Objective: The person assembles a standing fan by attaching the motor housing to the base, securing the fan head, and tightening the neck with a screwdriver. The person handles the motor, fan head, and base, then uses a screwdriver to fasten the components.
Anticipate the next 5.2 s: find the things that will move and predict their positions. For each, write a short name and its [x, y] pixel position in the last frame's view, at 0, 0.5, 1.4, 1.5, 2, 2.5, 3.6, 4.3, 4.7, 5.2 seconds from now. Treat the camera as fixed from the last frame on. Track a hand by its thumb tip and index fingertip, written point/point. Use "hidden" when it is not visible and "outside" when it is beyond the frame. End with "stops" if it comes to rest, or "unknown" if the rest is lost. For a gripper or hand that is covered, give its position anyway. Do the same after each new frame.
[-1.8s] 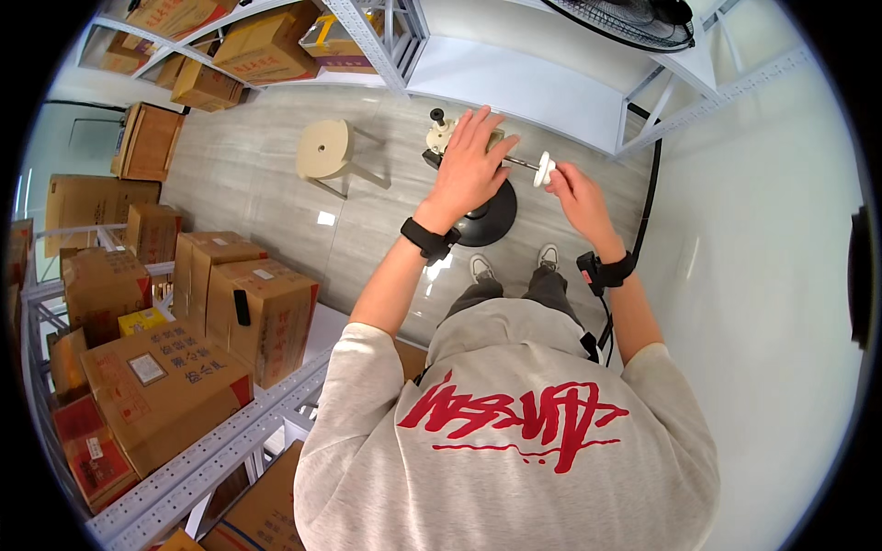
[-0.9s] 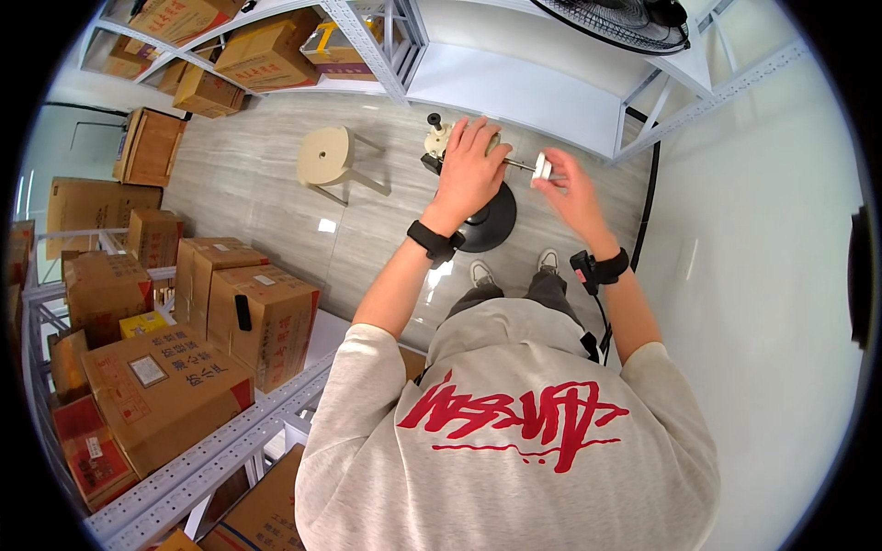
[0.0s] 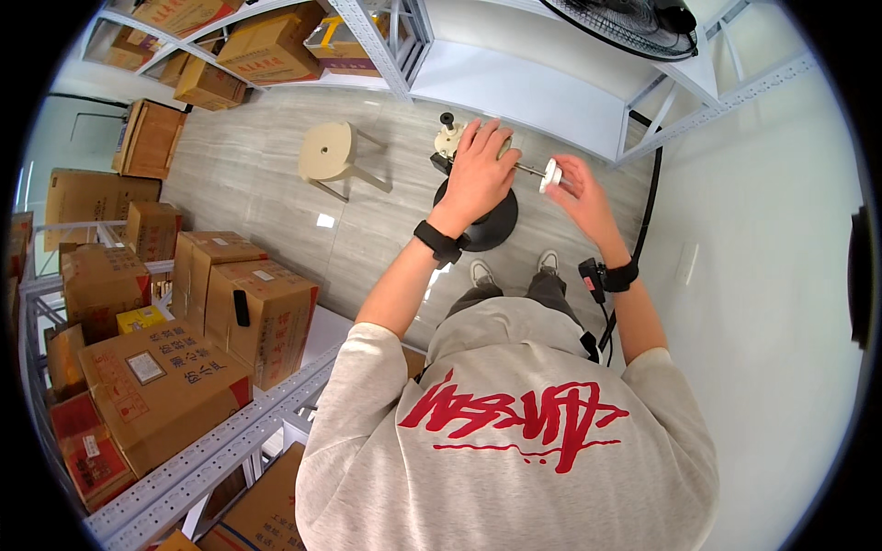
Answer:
right hand: [553, 177]/[556, 155] [543, 185]/[548, 165] [546, 175]/[555, 149] [546, 173]/[552, 157] [547, 171]/[546, 158] [543, 193]/[551, 157] [548, 192]/[551, 172] [544, 196]/[553, 162] [539, 193]/[548, 160] [541, 178]/[550, 152]

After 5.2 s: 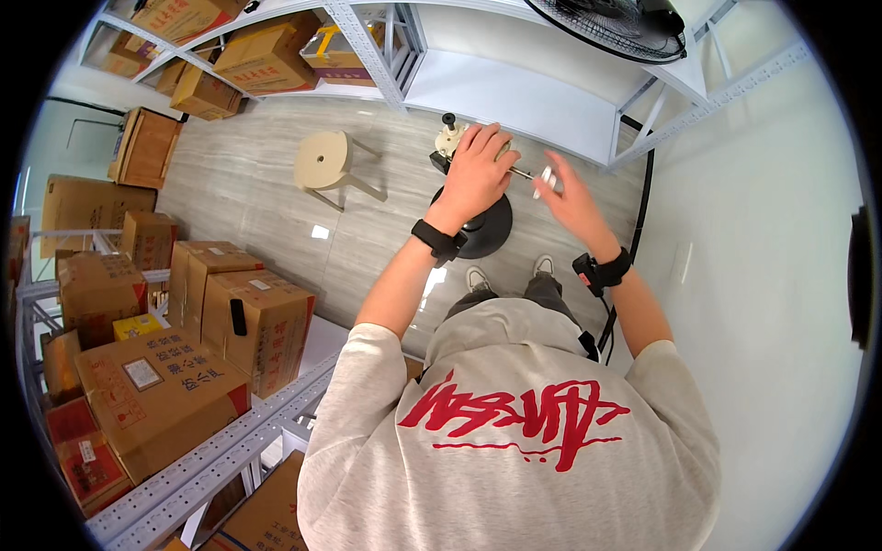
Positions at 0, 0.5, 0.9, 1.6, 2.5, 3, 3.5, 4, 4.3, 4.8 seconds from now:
left hand: [506, 171]/[517, 154] [503, 171]/[514, 154] [503, 170]/[513, 154] [501, 172]/[509, 157] [440, 145]/[418, 127] [428, 113]/[441, 127] [433, 149]/[447, 147] [434, 151]/[442, 153] stops
right hand: [535, 179]/[543, 154] [535, 195]/[537, 162] [536, 191]/[540, 161] [530, 194]/[536, 160] [528, 193]/[531, 165] [529, 190]/[532, 161] [530, 193]/[533, 166] [531, 200]/[538, 162] [527, 204]/[538, 162] [531, 200]/[533, 170]

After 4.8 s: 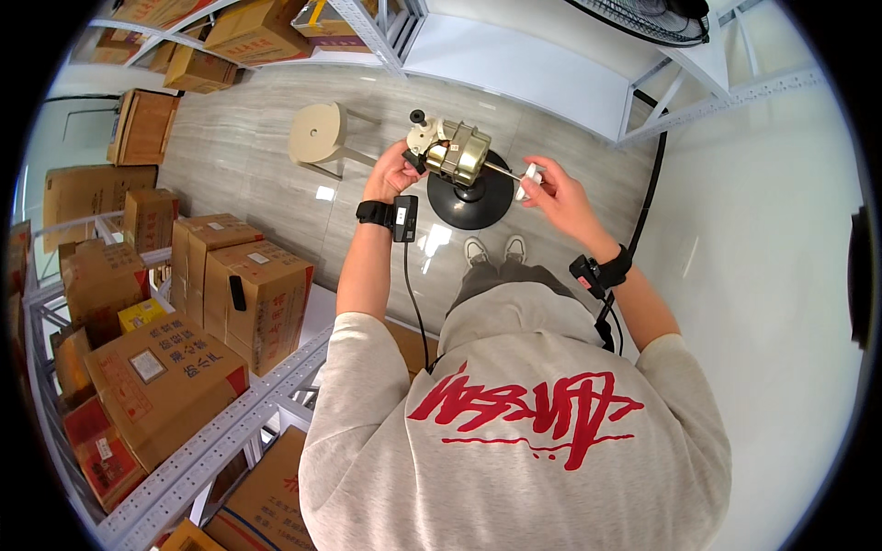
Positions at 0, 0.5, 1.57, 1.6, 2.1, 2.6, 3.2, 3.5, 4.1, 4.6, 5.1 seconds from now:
right hand: [517, 196]/[523, 161] [515, 191]/[530, 153] [520, 189]/[526, 161] [521, 183]/[525, 160] [515, 193]/[527, 154] [518, 190]/[526, 160] [519, 192]/[526, 160] [524, 185]/[535, 151] [527, 177]/[527, 162] [522, 188]/[531, 153] [524, 198]/[529, 157]

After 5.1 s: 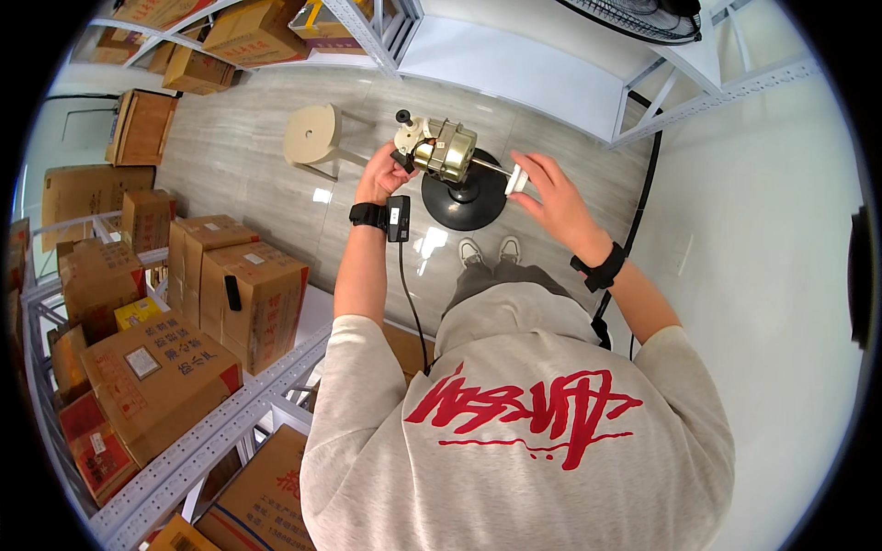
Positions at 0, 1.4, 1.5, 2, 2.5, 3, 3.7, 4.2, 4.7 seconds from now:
left hand: [403, 138]/[413, 140] [490, 169]/[492, 154] [491, 169]/[493, 155] [492, 171]/[492, 162] [486, 160]/[495, 141] [474, 153]/[493, 138] stops
right hand: [513, 194]/[517, 153] [505, 188]/[515, 166] [506, 184]/[513, 168] [514, 189]/[517, 157] [498, 193]/[499, 153] [500, 187]/[506, 156] [507, 181]/[517, 148] [521, 181]/[528, 158] [526, 180]/[535, 159]

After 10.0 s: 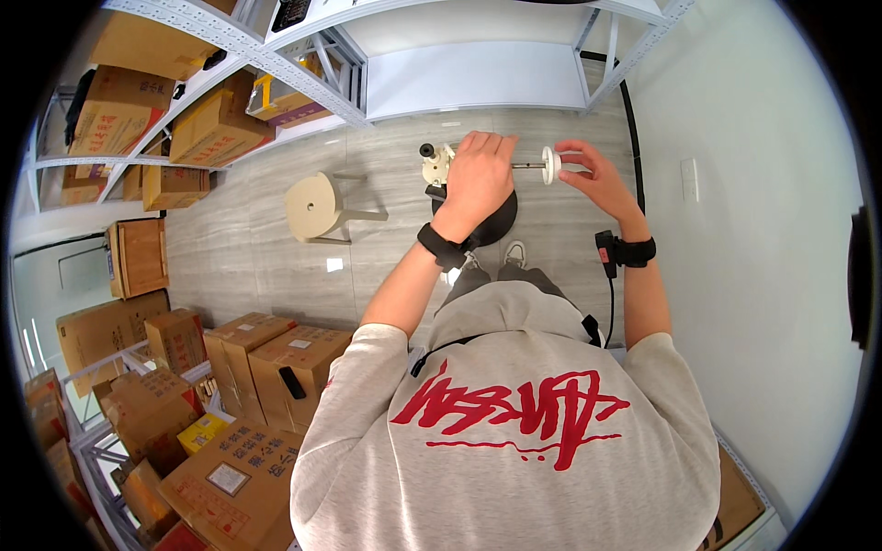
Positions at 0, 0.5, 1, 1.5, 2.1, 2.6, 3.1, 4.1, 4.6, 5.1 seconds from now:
left hand: [503, 158]/[515, 140] [504, 159]/[516, 139] [504, 158]/[516, 139] [461, 146]/[480, 129] [458, 148]/[472, 134] [462, 149]/[476, 137] [475, 154]/[486, 140] [519, 178]/[524, 160] unknown
right hand: [562, 164]/[558, 147] [558, 165]/[555, 153] [558, 164]/[555, 149] [559, 167]/[554, 151] [559, 167]/[554, 152] [558, 165]/[554, 151] [555, 175]/[552, 152] [542, 185]/[550, 134] stops

